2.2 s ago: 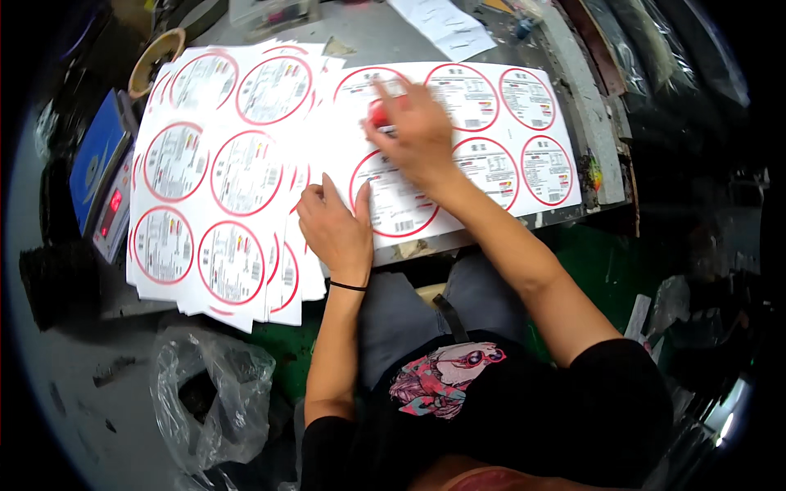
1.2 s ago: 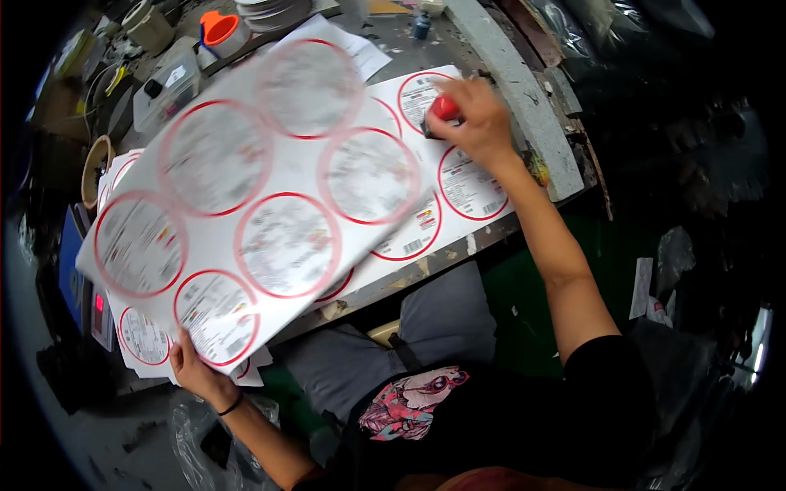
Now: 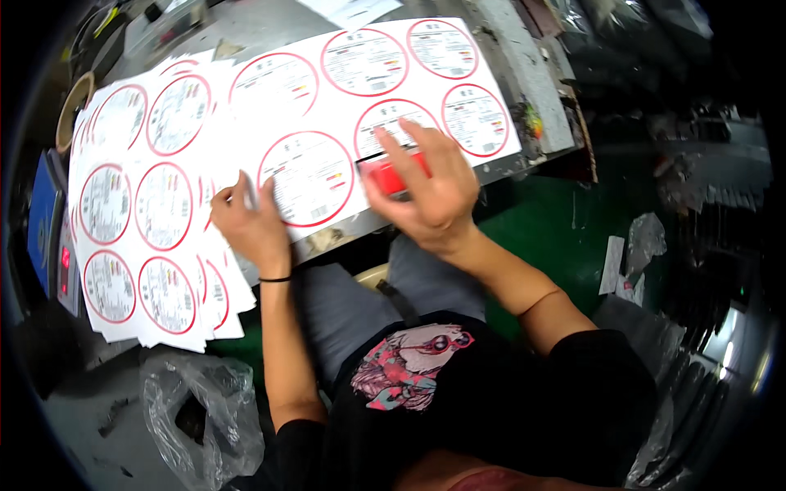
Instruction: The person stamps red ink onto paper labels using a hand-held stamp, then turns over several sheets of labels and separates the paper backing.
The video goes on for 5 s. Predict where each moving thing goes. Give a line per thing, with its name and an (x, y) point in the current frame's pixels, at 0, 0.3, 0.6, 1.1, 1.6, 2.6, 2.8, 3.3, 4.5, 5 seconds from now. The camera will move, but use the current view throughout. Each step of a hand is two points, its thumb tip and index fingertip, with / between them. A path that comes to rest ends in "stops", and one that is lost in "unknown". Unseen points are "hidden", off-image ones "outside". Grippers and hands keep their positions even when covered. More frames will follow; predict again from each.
red and black hand stamp: (393, 173) (475, 152) (508, 137) (556, 128) (487, 135) (279, 80) (371, 64) (496, 36) (309, 189) (441, 147)
sheet of red circle labels: (362, 123) (380, 120) (375, 119) (409, 104) (104, 198) (131, 205) (131, 205) (131, 205) hidden hidden
sheet of red circle labels: hidden hidden hidden hidden (377, 113) (361, 116) (373, 110) (364, 99) (126, 196) (126, 196)
sheet of red circle labels: hidden hidden hidden hidden hidden hidden hidden hidden (339, 118) (396, 116)
left hand: (270, 183)/(240, 174) (260, 181)/(231, 189) (247, 179)/(225, 191) (267, 136)/(262, 128) (132, 326)/(140, 328) (268, 177)/(241, 178) (263, 179)/(235, 187) (213, 182)/(214, 195) (281, 169)/(246, 173) (255, 171)/(230, 183)
right hand: (366, 181)/(368, 138) (457, 148)/(470, 114) (501, 134)/(520, 107) (550, 121)/(578, 107) (476, 135)/(485, 107) (274, 91)/(275, 46) (366, 70)/(371, 37) (482, 39)/(499, 13) (301, 182)/(286, 137) (436, 146)/(446, 109)

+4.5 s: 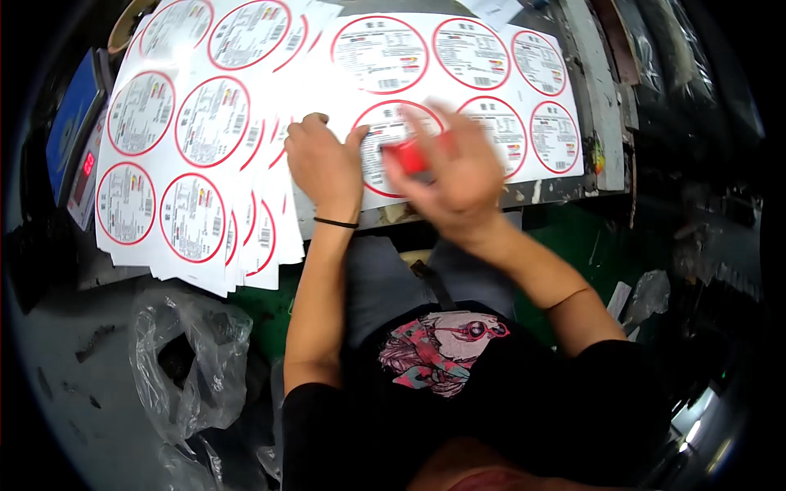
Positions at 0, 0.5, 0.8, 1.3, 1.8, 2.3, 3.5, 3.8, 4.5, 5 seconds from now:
red and black hand stamp: (408, 157) (525, 153) (583, 154) (614, 161) (584, 150) (509, 145) (555, 76) (560, 66) (383, 38) (504, 139)
sheet of red circle labels: (457, 98) (493, 113) (501, 110) (529, 113) (193, 56) (170, 119) (211, 93) (211, 93) hidden hidden
sheet of red circle labels: hidden hidden hidden hidden (444, 91) (444, 91) (462, 90) (340, 64) (177, 119) (190, 115)
sheet of red circle labels: hidden hidden hidden hidden hidden hidden hidden (528, 132) (528, 132) (459, 100)
left hand: (360, 130)/(322, 123) (329, 125)/(298, 131) (328, 113)/(309, 126) (353, 83)/(331, 101) (143, 214)/(153, 204) (154, 251)/(142, 267) (350, 110)/(335, 124) (202, 174)/(203, 185) (180, 240)/(157, 258) (351, 113)/(317, 117)
right hand: (395, 148)/(403, 99) (519, 151)/(539, 121) (576, 152)/(599, 135) (630, 152)/(630, 145) (577, 149)/(598, 127) (491, 141)/(511, 111) (549, 73)/(563, 53) (555, 63)/(574, 43) (372, 44)/(382, 8) (478, 134)/(498, 104)

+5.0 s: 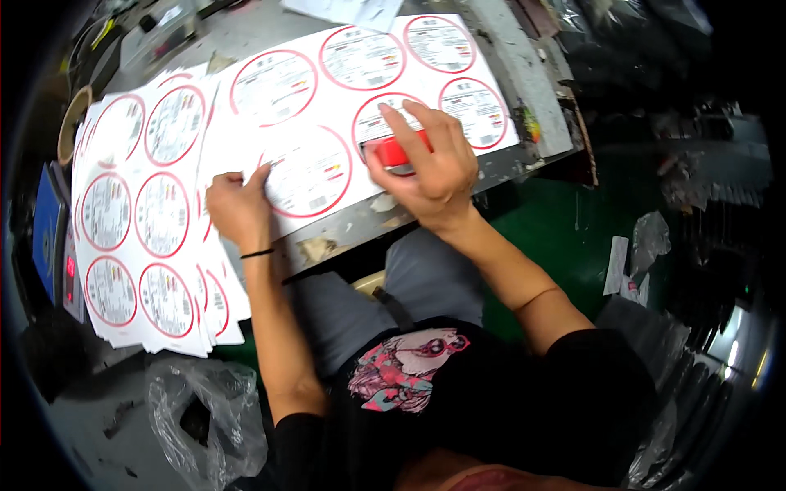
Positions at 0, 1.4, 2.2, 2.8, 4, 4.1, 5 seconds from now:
red and black hand stamp: (394, 152) (482, 127) (250, 77) (439, 30) (442, 120) (454, 126) (499, 145)
sheet of red circle labels: (356, 123) (116, 219) (138, 213) (138, 213) hidden hidden hidden
sheet of red circle labels: hidden (356, 104) (356, 104) (345, 100) (118, 237) stops
thin bunch of label sheets: hidden hidden hidden hidden (295, 135) (294, 136) (376, 97)
left hand: (266, 168)/(238, 180) (136, 334)/(142, 327) (265, 173)/(233, 176) (250, 178)/(239, 189) (184, 282)/(146, 291) (274, 217)/(230, 186) (324, 132)/(260, 122)
right hand: (370, 155)/(373, 119) (463, 125)/(472, 95) (256, 94)/(255, 52) (417, 43)/(427, 14) (421, 106)/(426, 102) (440, 113)/(439, 101) (490, 131)/(500, 103)

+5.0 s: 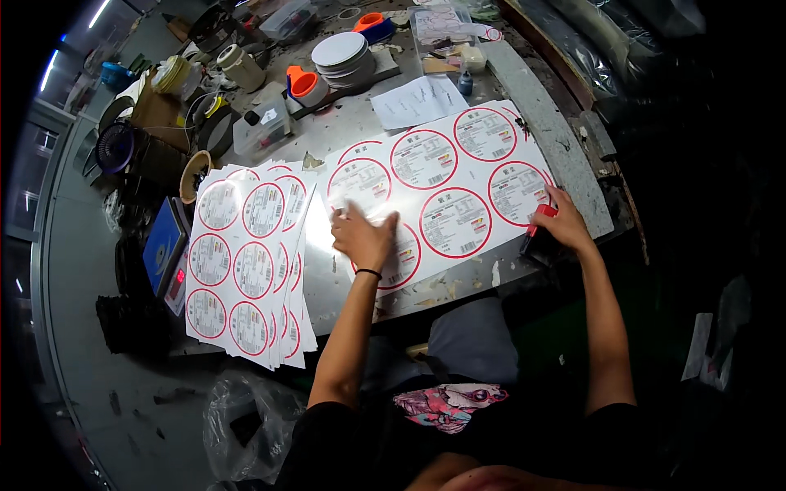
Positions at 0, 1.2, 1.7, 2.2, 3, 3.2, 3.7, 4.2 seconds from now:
red and black hand stamp: (539, 231) (497, 207) stops
thick stack of label sheets: (246, 264) (246, 264) (246, 264) (256, 269) (272, 289) (308, 249) (313, 189) (333, 190)
sheet of red circle labels: (233, 261) (233, 261) (233, 261) (243, 265) (262, 280) (304, 240) hidden hidden
thin bunch of label sheets: (440, 190) (276, 159) (420, 90) (516, 46) (508, 50) stops
left hand: (392, 222)/(344, 210) (185, 226)/(172, 211) (241, 142)/(219, 132) (250, 340)/(262, 333) (260, 337)/(251, 328) (269, 279)/(259, 268) (228, 253)/(217, 241) (252, 260)/(236, 236)
right hand: (534, 218)/(547, 188) (456, 118)/(457, 94) (524, 90)/(537, 99) (567, 71)/(573, 73) (274, 212)/(274, 210) (337, 188)/(334, 172) (433, 184)/(432, 143) (444, 199)/(444, 171)

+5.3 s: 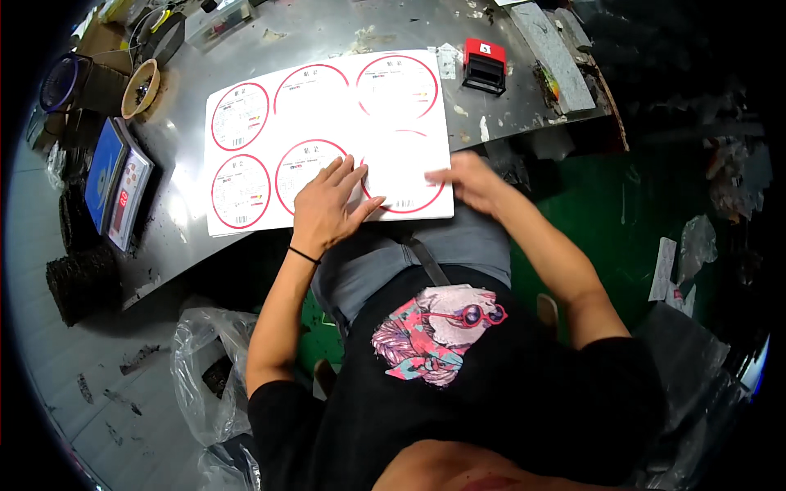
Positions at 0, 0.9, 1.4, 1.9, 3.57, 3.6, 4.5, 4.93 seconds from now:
left hand: (379, 204)/(361, 169) (366, 221)/(352, 183) (336, 186)/(330, 157) (348, 195)/(338, 156) (356, 194)/(356, 165) (356, 194)/(355, 165) (346, 186)/(351, 154) (337, 177)/(333, 143)
right hand: (424, 173)/(419, 169) (423, 187)/(425, 178) (429, 192)/(429, 183) (420, 186)/(423, 176) (416, 173)/(417, 168) (418, 171)/(419, 168) (417, 173)/(416, 171) (422, 166)/(417, 167)

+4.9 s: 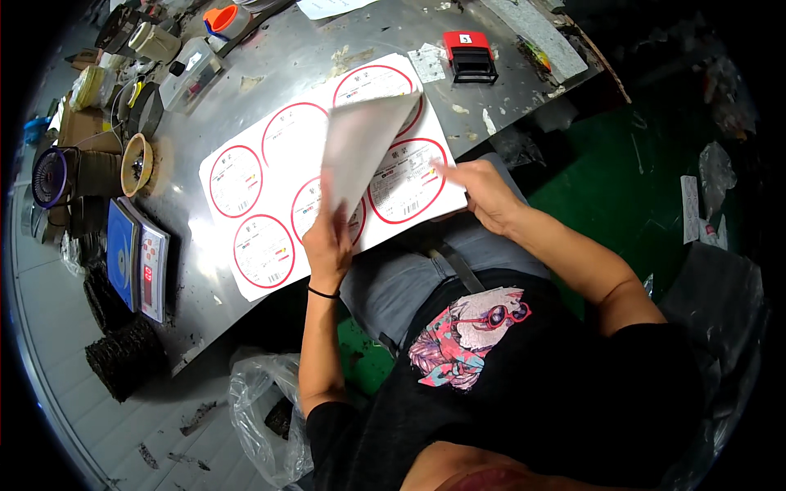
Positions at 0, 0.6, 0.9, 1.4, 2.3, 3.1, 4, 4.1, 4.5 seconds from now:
left hand: (347, 209)/(334, 178) (355, 210)/(344, 176) (368, 215)/(368, 188) (362, 213)/(361, 184) (343, 211)/(339, 173) (354, 215)/(361, 189) (364, 216)/(353, 180) (355, 213)/(349, 181) (384, 227)/(360, 188)
right hand: (427, 178)/(423, 179) (428, 172)/(422, 179) (418, 182)/(416, 177) (418, 178)/(419, 181) (420, 178)/(420, 185) (416, 181)/(418, 186) (409, 170)/(415, 181) (412, 174)/(419, 186) (407, 169)/(412, 177)

